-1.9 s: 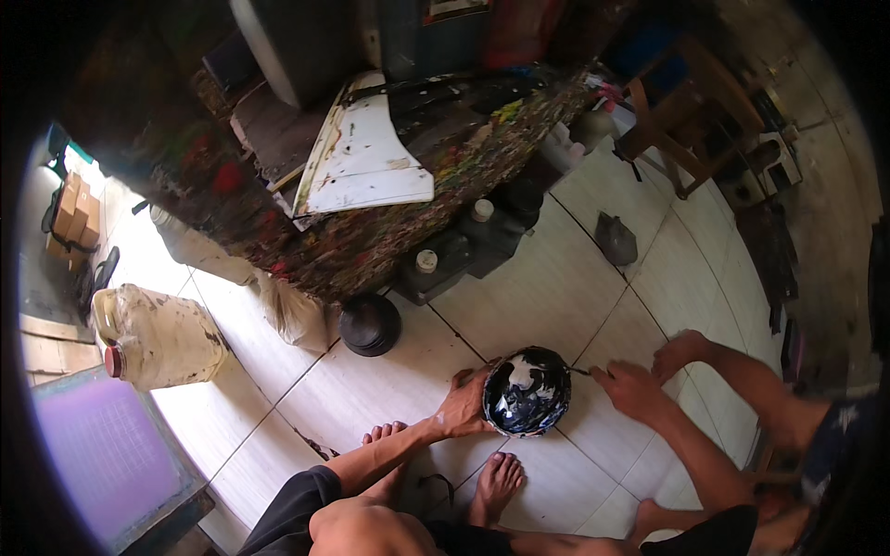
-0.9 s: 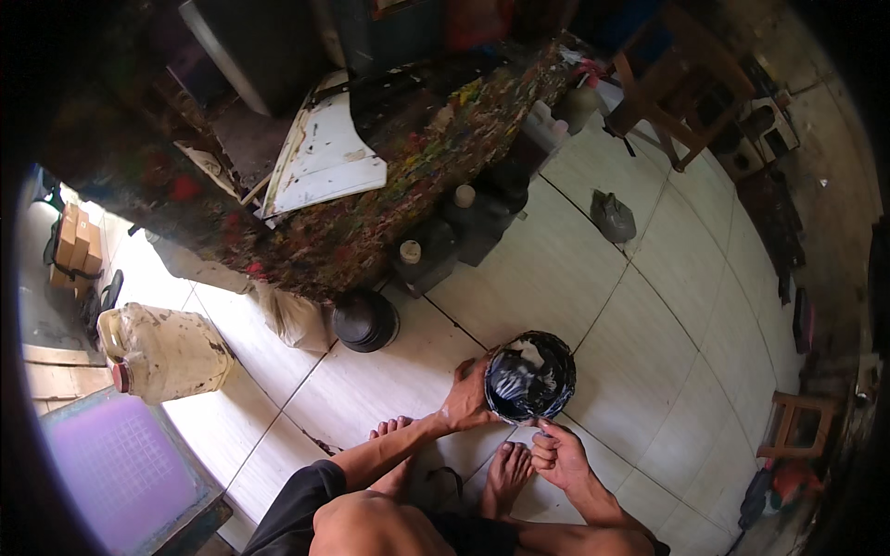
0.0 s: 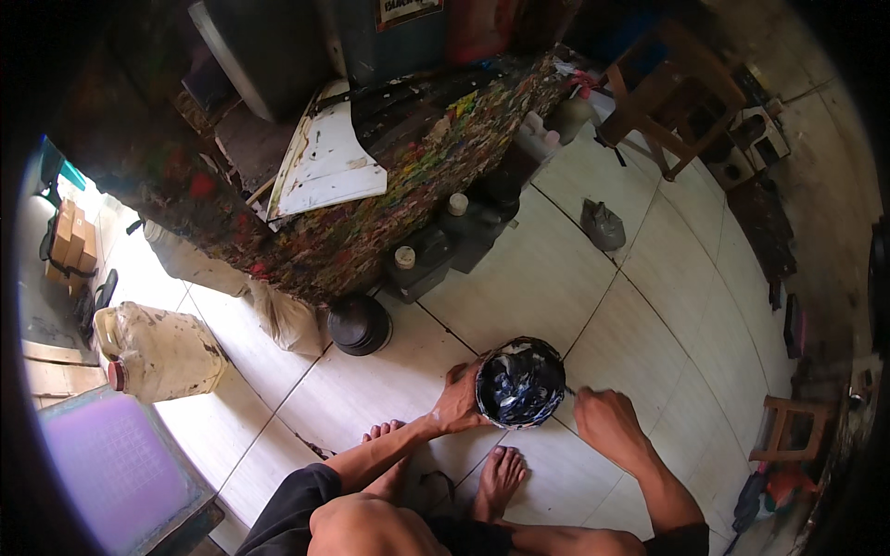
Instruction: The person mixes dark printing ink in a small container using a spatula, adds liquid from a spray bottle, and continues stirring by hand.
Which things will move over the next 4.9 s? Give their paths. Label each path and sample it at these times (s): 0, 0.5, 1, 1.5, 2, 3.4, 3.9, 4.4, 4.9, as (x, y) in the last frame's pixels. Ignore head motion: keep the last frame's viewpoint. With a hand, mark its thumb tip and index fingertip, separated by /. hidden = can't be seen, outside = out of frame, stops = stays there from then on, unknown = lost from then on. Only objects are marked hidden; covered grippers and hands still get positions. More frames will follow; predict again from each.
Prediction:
thin metal spatula: (567, 391) (552, 393) (534, 404) (554, 394) (554, 411) (556, 407) (552, 431) (555, 416) (541, 422)
left hand: (504, 422)/(488, 360) (502, 421)/(488, 358) (500, 413)/(486, 361) (500, 414)/(491, 361) (490, 413)/(478, 362) (495, 427)/(486, 355) (508, 422)/(491, 360) (501, 415)/(504, 346) (505, 419)/(499, 348)
right hand: (584, 409)/(588, 410) (555, 406)/(563, 407) (536, 415)/(543, 420) (556, 409)/(560, 410) (562, 431)/(559, 418) (585, 426)/(576, 407) (559, 446)/(559, 446) (573, 425)/(562, 430) (551, 372)/(540, 360)

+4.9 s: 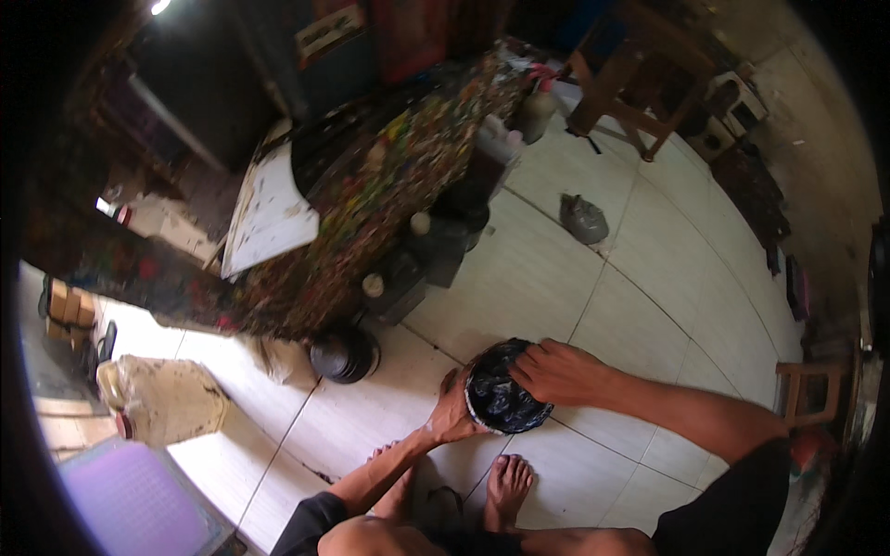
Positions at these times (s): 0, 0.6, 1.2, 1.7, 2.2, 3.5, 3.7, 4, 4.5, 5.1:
thin metal spatula: (536, 429) (521, 437) (544, 423) (549, 418) (550, 380) (516, 427) (539, 417) (558, 388) (539, 422) (525, 434)
left hand: (498, 430)/(482, 361) (494, 428)/(464, 367) (494, 430)/(466, 370) stops
right hand: (535, 380)/(523, 369) (530, 449)/(523, 458) (554, 433)/(560, 434) (564, 425)/(568, 424) (574, 400)/(566, 387) (525, 433)/(513, 436) (561, 425)/(552, 427) (577, 408)/(572, 397) (546, 431)/(543, 431) (531, 442)/(528, 449)

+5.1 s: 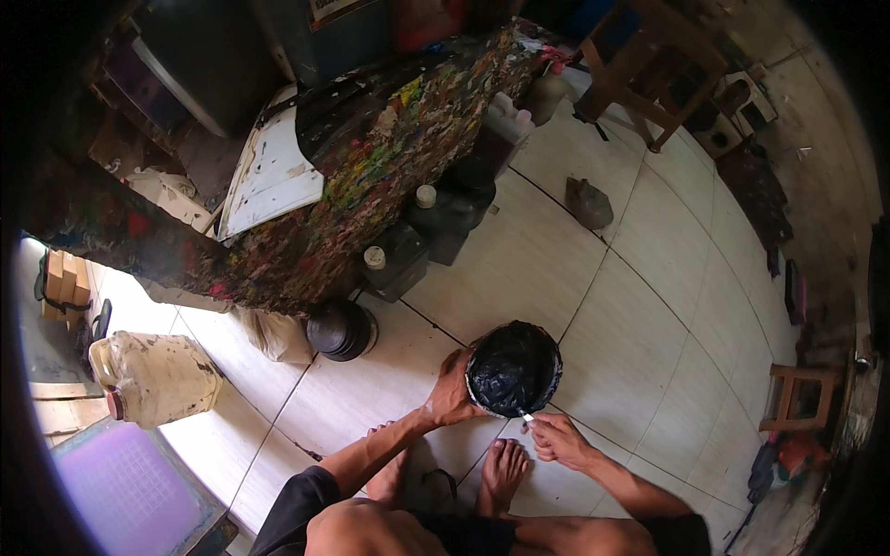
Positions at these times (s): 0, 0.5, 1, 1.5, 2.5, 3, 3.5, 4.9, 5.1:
round tub of black ink: (513, 370) (516, 367) (516, 367) (519, 362) (517, 347) (518, 347) (521, 351) (526, 351) (517, 348)
thin metal spatula: (527, 417) (527, 398) (563, 387) (533, 390) (556, 356) (563, 353) (572, 373) (560, 383) (564, 367)
left hand: (499, 407)/(477, 347) (498, 411)/(482, 345) (503, 408)/(482, 345) (498, 402)/(475, 345) (475, 292)/(495, 291) (473, 356)/(480, 316) (501, 392)/(487, 330) (504, 393)/(496, 331) (480, 385)/(480, 332)
right hand: (533, 426)/(529, 433) (539, 405)/(529, 405) (568, 392)/(575, 397) (541, 402)/(543, 396) (557, 372)/(560, 369) (572, 378)/(574, 366) (592, 387)/(590, 385) (568, 397)/(569, 395) (565, 372)/(567, 372)

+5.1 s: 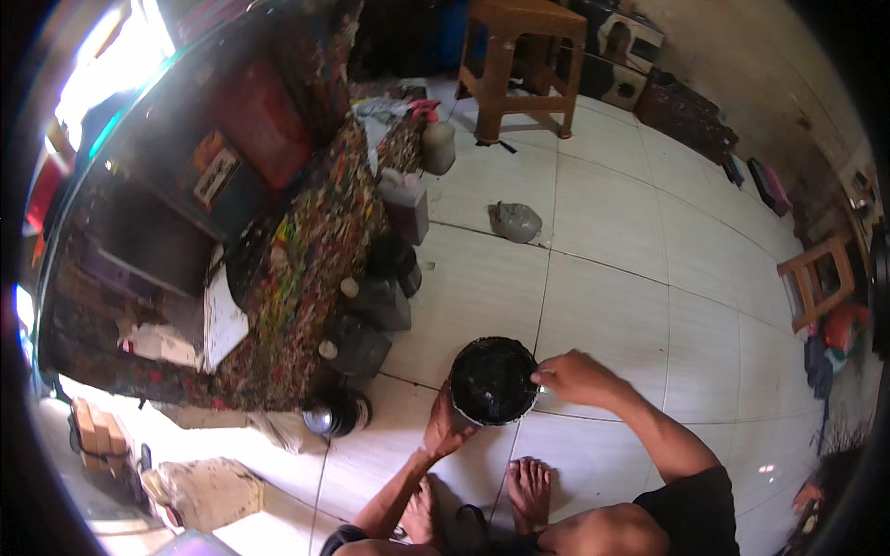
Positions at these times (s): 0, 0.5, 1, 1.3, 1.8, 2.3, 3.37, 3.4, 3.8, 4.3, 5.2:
thin metal spatula: (535, 382) (540, 389) (545, 396) (545, 396) (545, 396) (545, 396) (545, 396) (545, 396) (545, 396) (545, 396) (556, 396)
small dark scrap of handle wrap: hidden (535, 408) (399, 436) (378, 449) (389, 450) (388, 454) (555, 434) (559, 434) (554, 443) (586, 421) (581, 403)
left hand: (474, 424)/(454, 379) (450, 449)/(447, 427) (400, 445)/(398, 433) (374, 457)/(373, 446) (390, 457)/(385, 449) (387, 462)/(388, 456) (537, 436)/(533, 427) (542, 432)/(540, 423) (546, 451)/(550, 430) (546, 429)/(545, 405) (544, 405)/(549, 396)
right hand: (542, 386)/(548, 385) (552, 372)/(513, 390) (409, 461)/(395, 429) (418, 473)/(401, 444) (419, 478)/(404, 459) (420, 477)/(401, 456) (559, 447)/(558, 440) (567, 445)/(565, 436) (564, 448)/(559, 439) (590, 432)/(592, 417) (586, 413)/(590, 403)

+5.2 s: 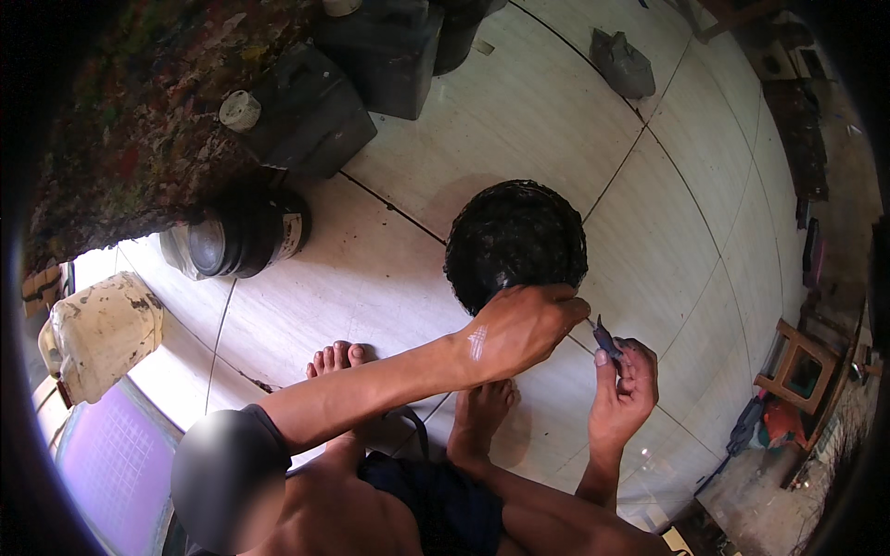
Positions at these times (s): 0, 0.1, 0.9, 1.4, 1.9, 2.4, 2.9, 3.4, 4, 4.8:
thin metal spatula: (590, 321) (590, 322) (589, 326) (589, 327) (587, 328) (584, 326) (577, 322) (570, 333) (565, 330) (572, 303)
small dark scrap of handle wrap: (606, 341) (606, 341) (606, 344) (604, 346) (600, 346) (594, 344) (589, 333) (591, 346) (567, 332) (589, 316)
left hand: (567, 323)/(577, 313) (564, 325)/(575, 315) (561, 329)/(575, 318) (558, 331)/(574, 319) (555, 334)/(575, 319) (555, 329)/(573, 316) (547, 323)/(559, 312) (542, 326)/(555, 318) (544, 334)/(549, 322) (545, 306)/(560, 296)
right hand: (605, 359)/(617, 348) (605, 358)/(618, 349) (606, 355)/(618, 347) (604, 358)/(614, 349) (601, 359)/(611, 351) (596, 353)/(604, 345) (595, 345)/(601, 336) (595, 350)/(601, 337) (569, 340)/(576, 335) (669, 262)/(680, 224)

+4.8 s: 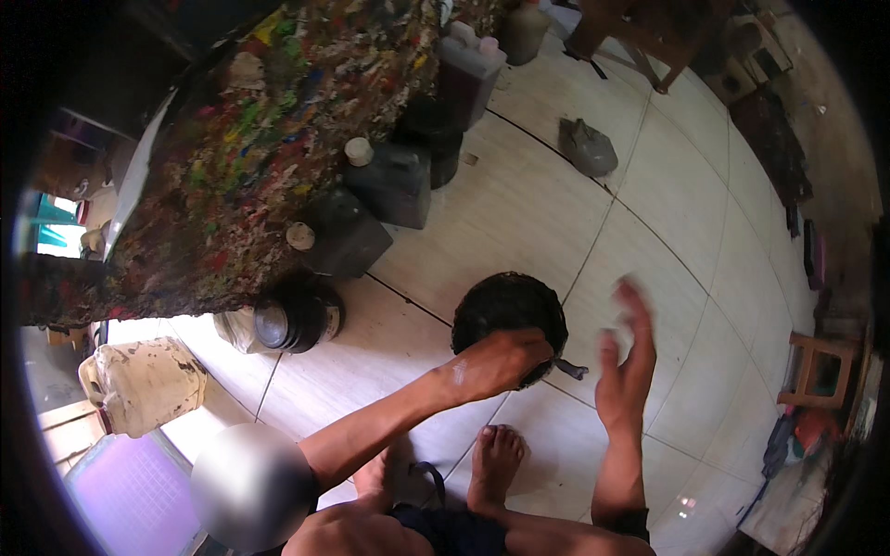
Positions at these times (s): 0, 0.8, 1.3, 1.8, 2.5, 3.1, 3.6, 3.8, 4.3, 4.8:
thin metal spatula: (553, 361) (558, 371) (549, 382) (556, 377) (542, 351) (567, 295) (526, 397) (523, 389) (554, 371) (545, 355)
small dark scrap of handle wrap: (570, 370) (567, 379) (571, 390) (570, 389) hidden hidden hidden hidden hidden hidden
left hand: (533, 367)/(544, 358) (533, 381)/(544, 371) (531, 381)/(541, 370) (532, 383)/(540, 373) (474, 382)/(460, 311) (502, 388)/(475, 305) (502, 384)/(475, 312) (502, 381)/(469, 311) (505, 383)/(483, 307) (489, 381)/(467, 315)
right hand: (616, 315)/(631, 283) (578, 394)/(576, 377) (575, 409)/(562, 386) (580, 422)/(582, 390) (549, 364)/(560, 363) (605, 307)/(592, 291) (540, 428)/(536, 430) (538, 397)/(523, 406) (569, 384)/(570, 381) (557, 372)/(557, 371)

